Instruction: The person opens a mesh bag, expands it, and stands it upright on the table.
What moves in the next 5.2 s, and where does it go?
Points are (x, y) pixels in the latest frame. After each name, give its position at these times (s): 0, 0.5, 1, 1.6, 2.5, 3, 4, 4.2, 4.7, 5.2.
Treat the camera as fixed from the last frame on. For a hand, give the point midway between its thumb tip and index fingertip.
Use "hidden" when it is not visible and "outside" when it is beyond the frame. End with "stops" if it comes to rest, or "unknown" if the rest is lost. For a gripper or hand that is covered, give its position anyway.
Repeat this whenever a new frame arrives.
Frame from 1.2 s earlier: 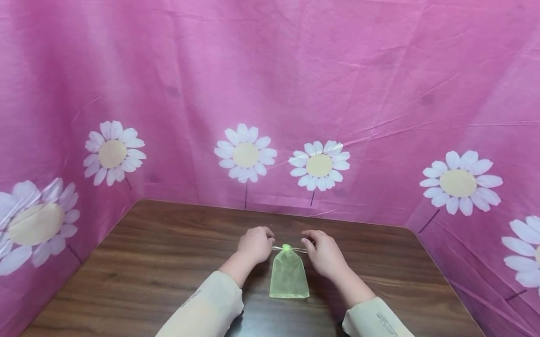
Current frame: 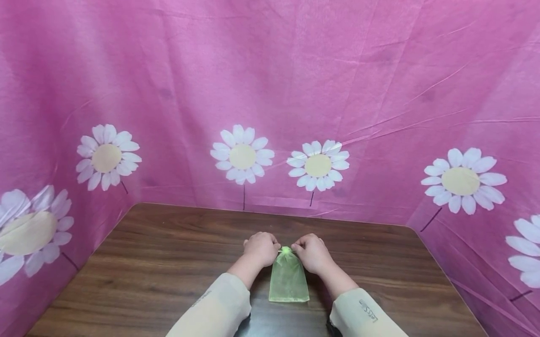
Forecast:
green mesh drawstring bag: (288, 277) (288, 277) (290, 279) (286, 281) (287, 285) (290, 286) (287, 284) (287, 285) (288, 288) (288, 294)
left hand: (284, 249) (285, 250) (286, 254) (286, 254) (284, 254) (284, 255) (278, 254) (277, 255) (277, 257) (274, 262)
right hand: (299, 251) (298, 253) (299, 253) (297, 257) (298, 258) (300, 259) (305, 259) (306, 259) (307, 260) (308, 265)

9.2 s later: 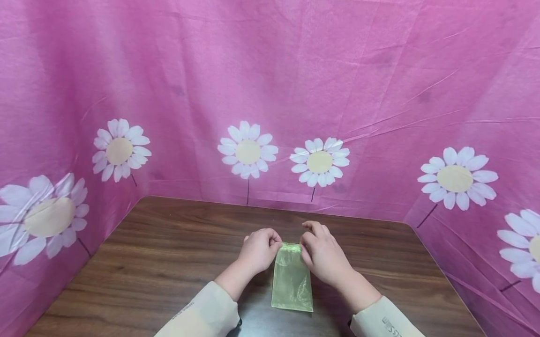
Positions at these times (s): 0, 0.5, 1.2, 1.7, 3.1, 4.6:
left hand: (286, 247) (282, 248) (278, 253) (278, 258) (279, 253) (287, 259)
right hand: (309, 250) (313, 252) (317, 254) (319, 252) (306, 270) (310, 265)

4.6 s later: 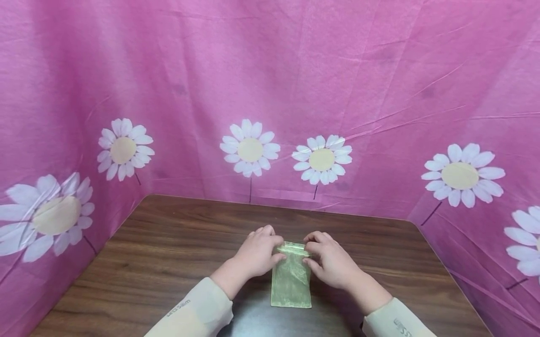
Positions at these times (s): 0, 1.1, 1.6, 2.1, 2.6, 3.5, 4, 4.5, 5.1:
green mesh drawstring bag: (291, 276) (295, 282) (290, 277) (296, 269) (293, 271) (293, 262) (290, 250) (292, 253) (294, 254)
left hand: (289, 257) (291, 263) (292, 255) (294, 245) (291, 243) (293, 256) (286, 245) stops
right hand: (312, 263) (311, 268) (306, 260) (313, 245) (313, 244) (316, 239) (322, 246) (308, 255) (310, 251)

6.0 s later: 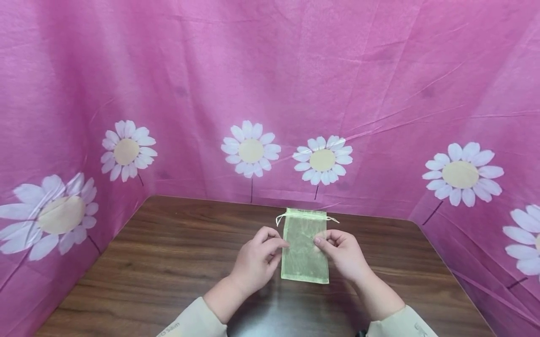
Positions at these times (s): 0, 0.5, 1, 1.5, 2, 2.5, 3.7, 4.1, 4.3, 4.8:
green mesh drawstring bag: (305, 246) (303, 247) (299, 248) (295, 253) (295, 258) (289, 264) (293, 265) (297, 269) stops
left hand: (289, 252) (292, 255) (285, 249) (281, 246) (293, 252) (290, 250) (299, 252) stops
right hand: (321, 243) (319, 246) (325, 244) (319, 254) (318, 250) (323, 237) (305, 251) stops

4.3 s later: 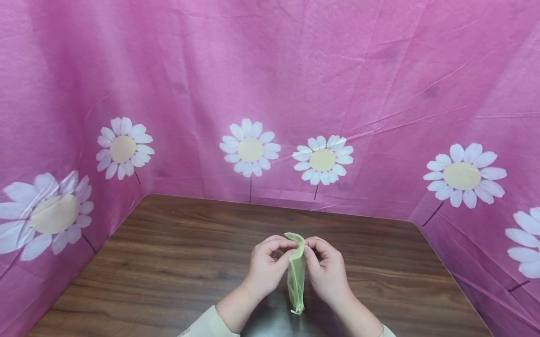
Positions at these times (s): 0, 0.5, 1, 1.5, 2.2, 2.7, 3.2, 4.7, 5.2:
green mesh drawstring bag: (296, 271) (298, 272) (293, 269) (295, 255) (295, 268) (292, 276) (294, 271) (294, 256) (291, 254)
left hand: (304, 250) (302, 252) (297, 249) (289, 249) (294, 257) (296, 262) (288, 251) (284, 264) (284, 263)
right hand: (307, 251) (304, 250) (307, 252) (313, 257) (313, 248) (305, 266) (309, 264) (314, 265) (310, 258)

